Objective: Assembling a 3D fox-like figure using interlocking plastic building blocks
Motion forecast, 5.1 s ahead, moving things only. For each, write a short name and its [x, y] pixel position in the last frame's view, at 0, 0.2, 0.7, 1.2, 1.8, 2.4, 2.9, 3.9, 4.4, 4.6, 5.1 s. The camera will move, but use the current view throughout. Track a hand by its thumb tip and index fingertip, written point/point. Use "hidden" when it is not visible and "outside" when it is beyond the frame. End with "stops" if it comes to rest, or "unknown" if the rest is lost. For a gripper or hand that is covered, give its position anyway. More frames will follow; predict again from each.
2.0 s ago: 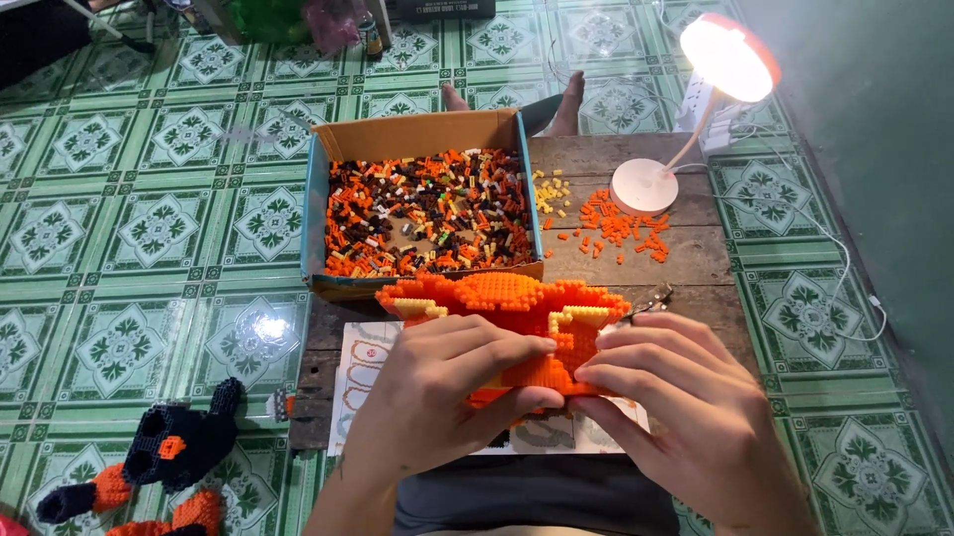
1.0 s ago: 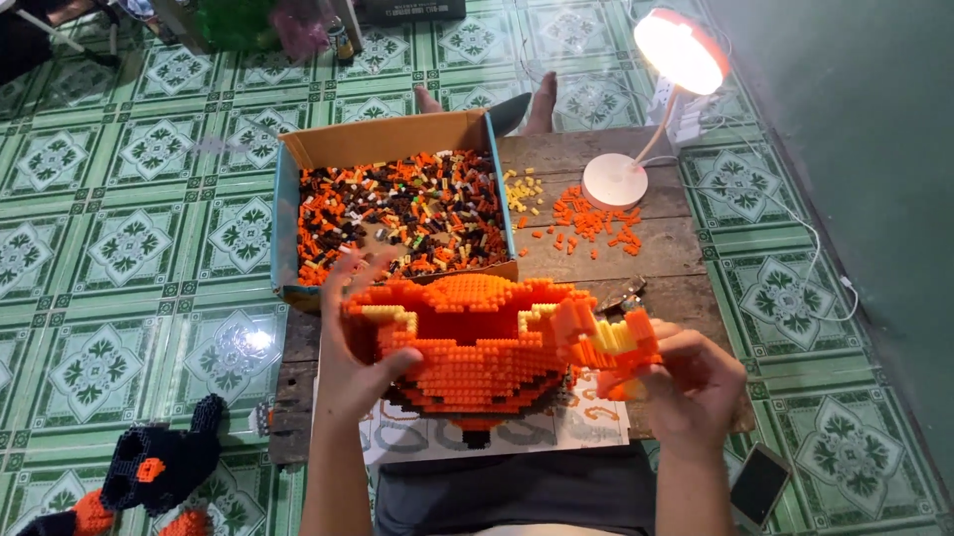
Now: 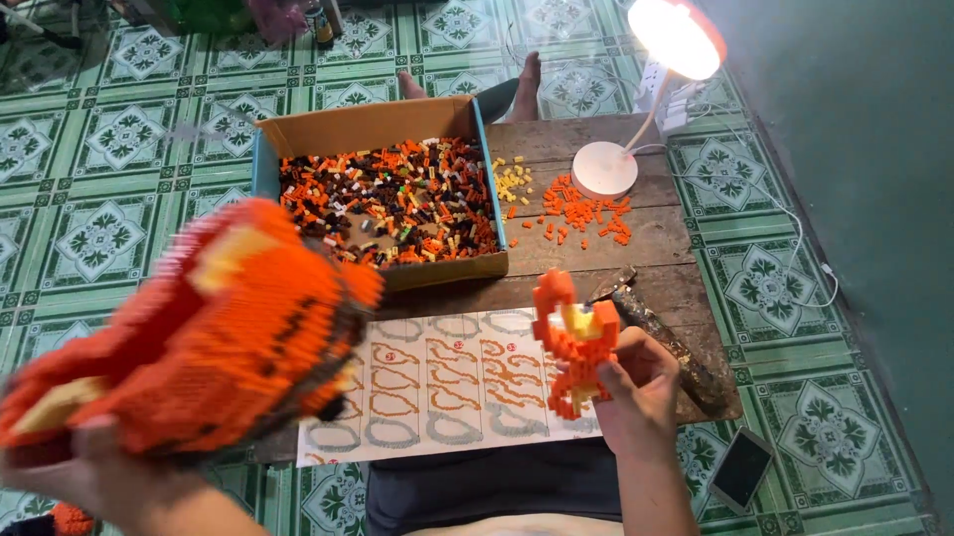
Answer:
orange block fox head: [201, 339] [141, 341] [63, 368] [76, 354] [139, 338] [71, 399] [237, 436] [398, 359] [381, 373] stops
flat orange and yellow block ear section: [575, 345] [552, 347] [518, 349] [518, 356] [512, 358] [522, 356] [563, 325] [480, 370] [370, 430] stops
left hand: [105, 408]/[8, 404] [25, 432]/outside outside [38, 393]/outside [121, 349]/[52, 361] [95, 454]/outside outside [352, 379]/[308, 324] stops
right hand: [606, 365]/[606, 364] [581, 367]/[585, 357] [563, 355]/[567, 344] [564, 357]/[565, 345] [562, 360]/[561, 346] [569, 354]/[568, 343] [598, 340]/[601, 326] [425, 365]/[389, 343] [374, 324]/[396, 327] [383, 322]/[400, 326] [374, 335]/[377, 321]

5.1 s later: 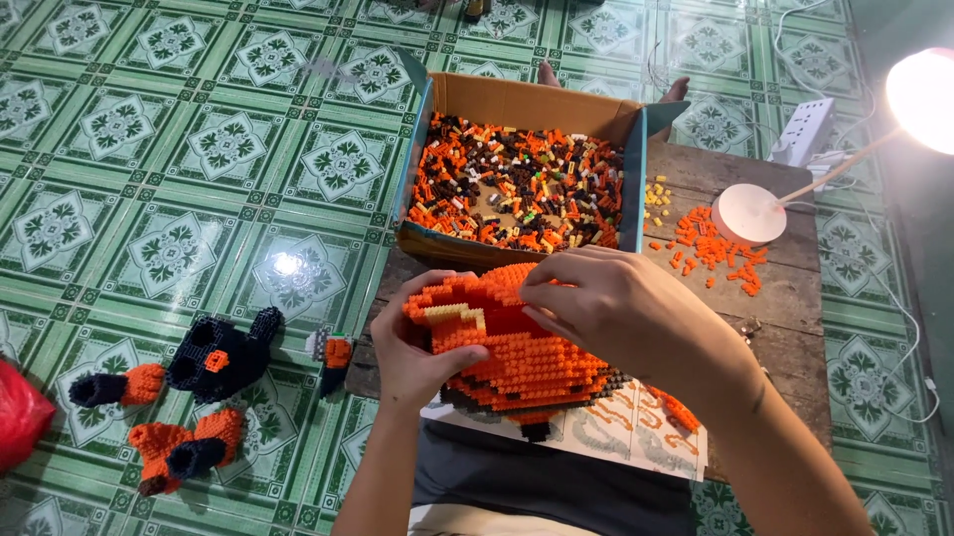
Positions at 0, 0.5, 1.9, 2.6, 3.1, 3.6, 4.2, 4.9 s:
orange block fox head: [510, 348] [513, 348] [529, 346] [507, 340] [207, 256] [242, 220] [299, 249] [318, 264]
flat orange and yellow block ear section: [668, 404] [668, 404] [668, 404] [671, 371] [673, 378] [663, 363] [650, 351] [661, 368]
left hand: [482, 349]/[450, 277] [484, 350]/[450, 284] [476, 355]/[469, 282] [438, 335]/[432, 297] [63, 335]/[30, 365] [172, 229]/[171, 231] [252, 237]/[235, 237] [278, 280]/[259, 275]
right hand: [527, 312]/[529, 299] [536, 322]/[527, 299] [678, 374]/[695, 325] [652, 399]/[670, 357] [650, 404]/[667, 364] [634, 408]/[660, 355] [599, 372]/[630, 334] [606, 405]/[633, 411]

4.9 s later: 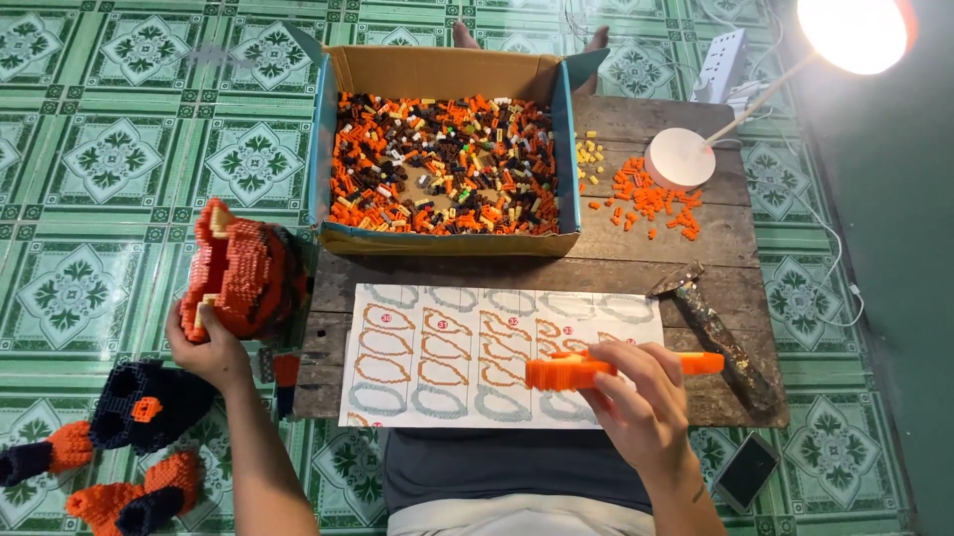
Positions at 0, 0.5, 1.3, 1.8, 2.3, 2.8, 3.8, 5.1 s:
flat orange and yellow block ear section: [619, 368] [620, 393] [652, 407] [644, 407] [659, 401] [657, 398] [663, 389] [558, 390]
left hand: [200, 304]/[177, 302] [384, 428]/[370, 399] [634, 480]/[615, 436] [616, 447]/[601, 407] [597, 440]/[581, 413] [594, 430]/[581, 409] [563, 393]/[570, 367] [612, 408]/[608, 375]
right hand: [572, 373]/[599, 378] [589, 417]/[614, 424] [616, 441]/[639, 438] [608, 426]/[631, 421] [618, 427]/[629, 399] [625, 418]/[622, 399] [666, 407]/[728, 362] [623, 412]/[625, 384]

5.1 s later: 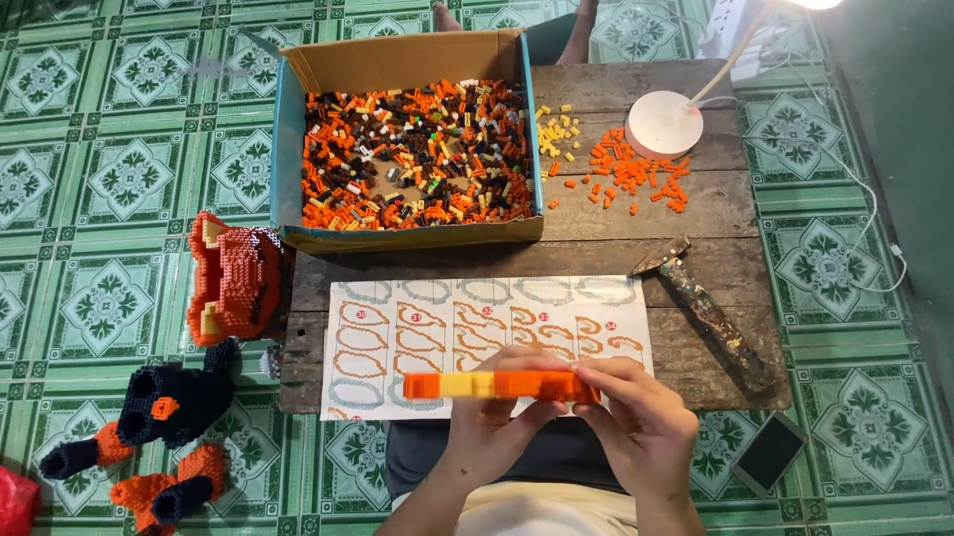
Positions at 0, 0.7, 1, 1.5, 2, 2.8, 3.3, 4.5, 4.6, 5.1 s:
flat orange and yellow block ear section: [514, 384] [504, 391] [499, 400] [499, 424] [504, 375] [594, 352] [620, 351] [598, 329] [620, 340] [659, 393]
left hand: [561, 402]/[557, 369] [566, 406]/[549, 373] [567, 412]/[554, 378] [566, 422]/[561, 392] [546, 402]/[547, 354] [565, 412]/[551, 361] [571, 410]/[564, 384] [549, 381]/[555, 353] [556, 385]/[564, 358] [585, 421]/[578, 380]
right hand: [581, 404]/[582, 375] [587, 404]/[584, 378] [587, 405]/[584, 379] [588, 414]/[587, 387] [563, 419]/[596, 405] [579, 411]/[603, 354] [593, 406]/[607, 360] [594, 392]/[658, 343] [595, 388]/[644, 317] [598, 418]/[613, 388]

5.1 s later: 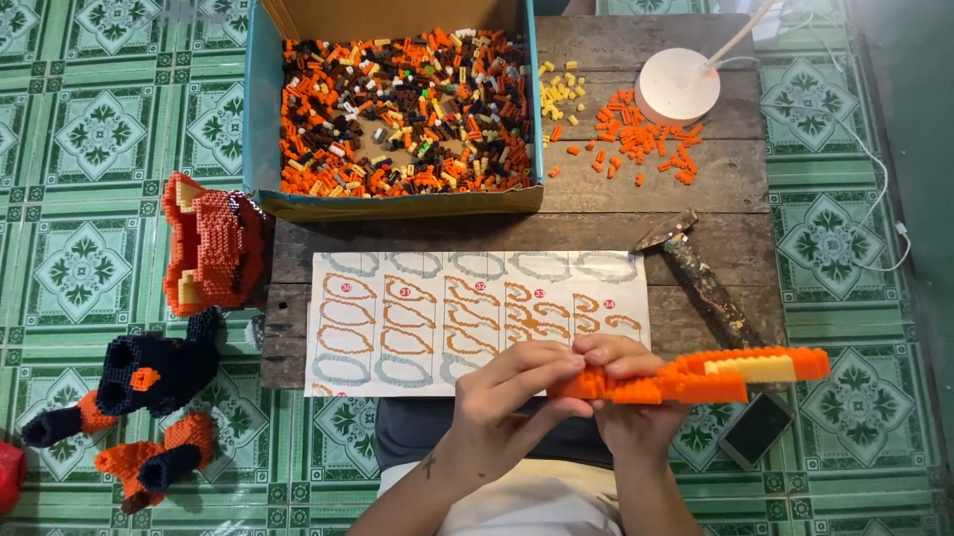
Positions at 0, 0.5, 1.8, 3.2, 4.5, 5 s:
flat orange and yellow block ear section: [663, 381] [680, 386] [632, 418] [544, 311] [534, 308] [534, 306]
worn hammer: [705, 289] [705, 289] [705, 289] [696, 266] [592, 327] [539, 320]
left hand: [584, 411]/[578, 367] [588, 409]/[584, 370] [561, 401]/[571, 383] [514, 336]/[498, 287] [513, 336]/[485, 263] [493, 332]/[481, 260]
right hand: [596, 402]/[613, 372] [595, 401]/[617, 387] [625, 417]/[596, 405] [753, 331]/[745, 285] [621, 384]/[635, 352] [592, 372]/[580, 338]

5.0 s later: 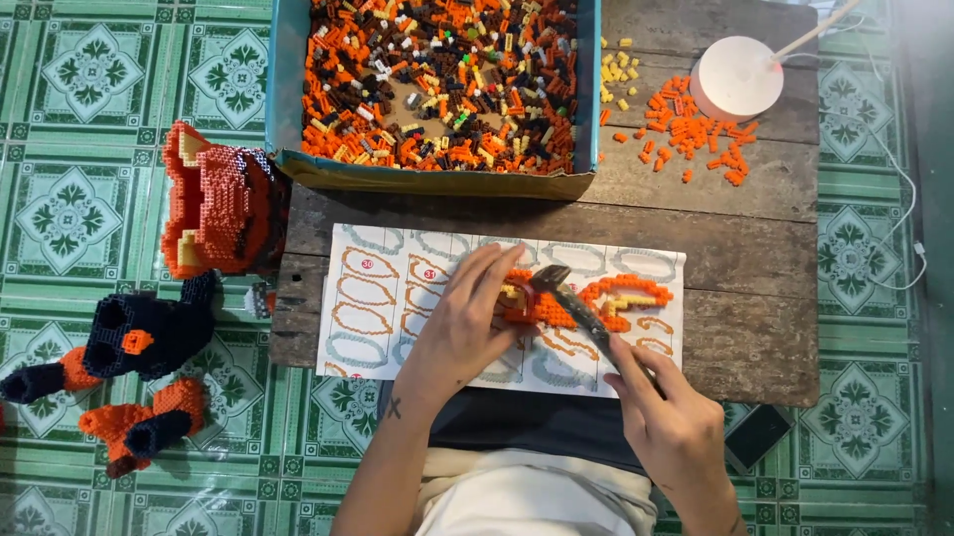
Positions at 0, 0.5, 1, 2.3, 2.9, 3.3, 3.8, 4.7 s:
flat orange and yellow block ear section: [569, 302] [569, 302] [569, 302] [576, 301] [576, 299] [570, 307] [549, 285] [500, 281]
worn hammer: [589, 322] [584, 313] [583, 340] [678, 362] [774, 304] [744, 289] [752, 306] [752, 306]
left hand: [520, 325]/[519, 250] [526, 325]/[513, 243] [539, 326]/[515, 244] [538, 320]/[529, 259] [533, 324]/[524, 268] [531, 329]/[505, 256] [505, 300]/[492, 289] [499, 312]/[502, 282]
right hand: [621, 374]/[616, 340] [613, 369]/[615, 336] [610, 401]/[616, 368] [701, 419]/[712, 393] [776, 364]/[789, 324] [757, 371]/[742, 310] [639, 376]/[659, 331] [632, 373]/[656, 332]

